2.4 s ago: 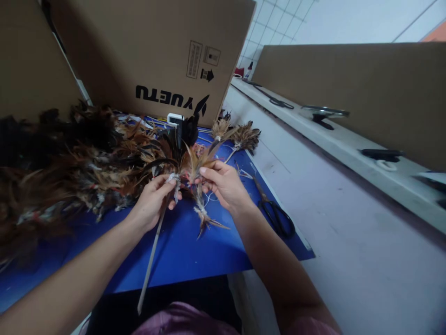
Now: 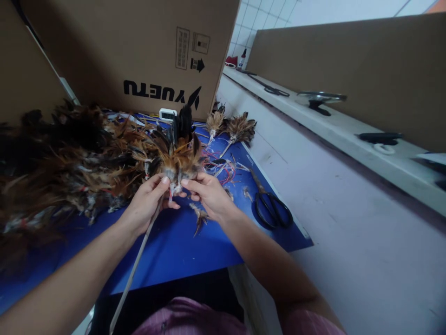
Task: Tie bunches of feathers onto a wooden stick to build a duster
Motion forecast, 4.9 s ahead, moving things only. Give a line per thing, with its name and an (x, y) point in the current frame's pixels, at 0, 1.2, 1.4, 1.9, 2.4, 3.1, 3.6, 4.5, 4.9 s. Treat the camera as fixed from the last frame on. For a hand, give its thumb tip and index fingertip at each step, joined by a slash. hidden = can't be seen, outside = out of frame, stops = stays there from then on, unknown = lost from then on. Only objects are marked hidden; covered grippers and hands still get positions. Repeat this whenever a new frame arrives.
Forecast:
feather duster on wooden stick: (170, 179) (174, 180) (174, 182) (173, 184) (173, 184) (176, 185) (175, 185) (140, 165) (125, 158)
left hand: (174, 178)/(175, 180) (180, 183)/(176, 183) (178, 184)/(176, 182) (178, 187)/(177, 184) (176, 182)/(176, 184) (179, 186)/(183, 194) (179, 186)/(181, 196) (138, 164)/(139, 171) (121, 157)/(122, 162)
right hand: (181, 181)/(185, 184) (177, 187)/(184, 188) (174, 188)/(181, 191) (171, 181)/(178, 190) (175, 181)/(183, 195) (179, 185)/(178, 195) (177, 187)/(177, 194) (182, 199)/(181, 198) (164, 173)/(165, 164)

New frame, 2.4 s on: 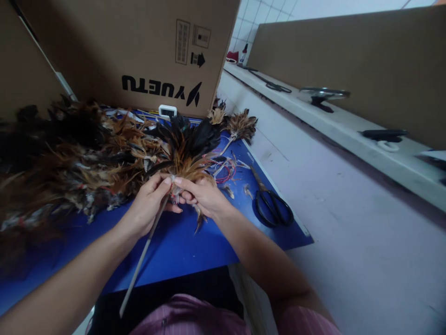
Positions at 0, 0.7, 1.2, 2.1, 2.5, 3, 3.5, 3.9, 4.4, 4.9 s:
feather duster on wooden stick: (173, 181) (176, 182) (175, 183) (139, 162) (123, 155) (124, 155) (123, 156) (128, 157) (146, 166) (156, 173)
small brown feather tuft: hidden hidden hidden hidden hidden (176, 169) (179, 187) stops
brown feather tuft with pale base: hidden hidden hidden hidden hidden hidden hidden (185, 151) (192, 169) (197, 168)
left hand: (176, 179)/(176, 181) (179, 184)/(183, 192) (179, 184)/(181, 194) (137, 161)/(138, 168) (119, 154)/(121, 159) (121, 155)/(123, 159) (118, 154)/(122, 156) (126, 158)/(126, 160) (143, 166)/(143, 175) (155, 171)/(157, 179)
right hand: (175, 178)/(183, 193) (179, 183)/(178, 192) (177, 185)/(177, 192) (182, 196)/(181, 196) (164, 170)/(164, 161) (192, 166)/(186, 166) unknown

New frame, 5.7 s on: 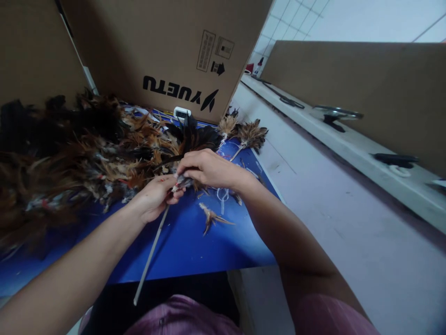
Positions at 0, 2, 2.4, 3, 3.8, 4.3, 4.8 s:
feather duster on wooden stick: (178, 181) (158, 161) (151, 154) (151, 154) (178, 173) (179, 175) (175, 174)
dark brown feather tuft with white base: hidden hidden hidden (180, 172) (199, 184) (215, 175) (179, 163)
left hand: (184, 181)/(180, 185) (157, 161)/(160, 165) (150, 155)/(154, 157) (148, 155)/(153, 157) (181, 173)/(177, 180) (187, 176)/(181, 186) (191, 176)/(182, 185)

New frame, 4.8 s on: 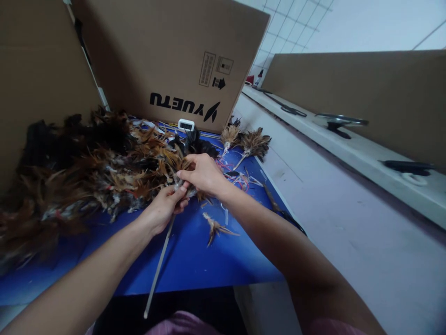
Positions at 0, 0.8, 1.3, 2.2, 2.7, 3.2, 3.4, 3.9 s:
feather duster on wooden stick: (179, 184) (179, 183) (182, 187) (196, 181) (206, 184) (207, 182) (204, 184) (196, 190)
left hand: (194, 186)/(186, 195) (194, 186)/(187, 194) (191, 186)/(182, 196) (200, 191)/(202, 189) (207, 191)/(205, 184) (204, 174)/(210, 186) (209, 180)/(208, 191) (198, 180)/(206, 189)
right hand: (179, 173)/(178, 174) (179, 176)/(179, 176) (185, 174)/(184, 169) (189, 167)/(189, 169) (204, 167)/(199, 174) (209, 164)/(191, 167) (205, 166)/(186, 170) (196, 172)/(180, 179)

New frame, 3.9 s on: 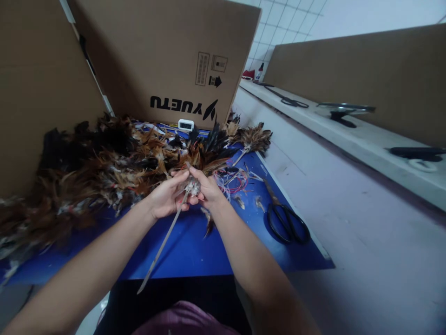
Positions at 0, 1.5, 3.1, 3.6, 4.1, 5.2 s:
feather duster on wooden stick: (191, 185) (191, 186) hidden hidden (181, 177) (182, 182)
brown feather tuft with white base: hidden hidden hidden hidden (75, 174) (190, 176)
right hand: (189, 168)/(176, 175) (188, 175)/(177, 180) (98, 195)/(96, 194) (68, 194)/(65, 201) (92, 180)/(93, 177) (197, 173)/(186, 179)

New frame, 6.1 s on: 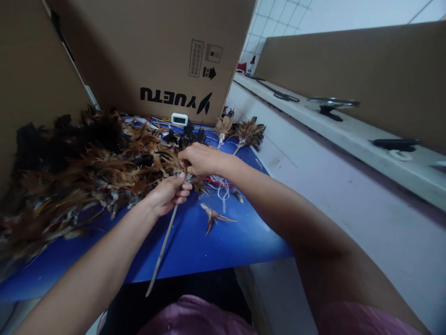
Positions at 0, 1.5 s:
left hand: (187, 174)/(186, 179) (196, 178)/(195, 187)
right hand: (190, 167)/(183, 169) (189, 175)/(196, 181)

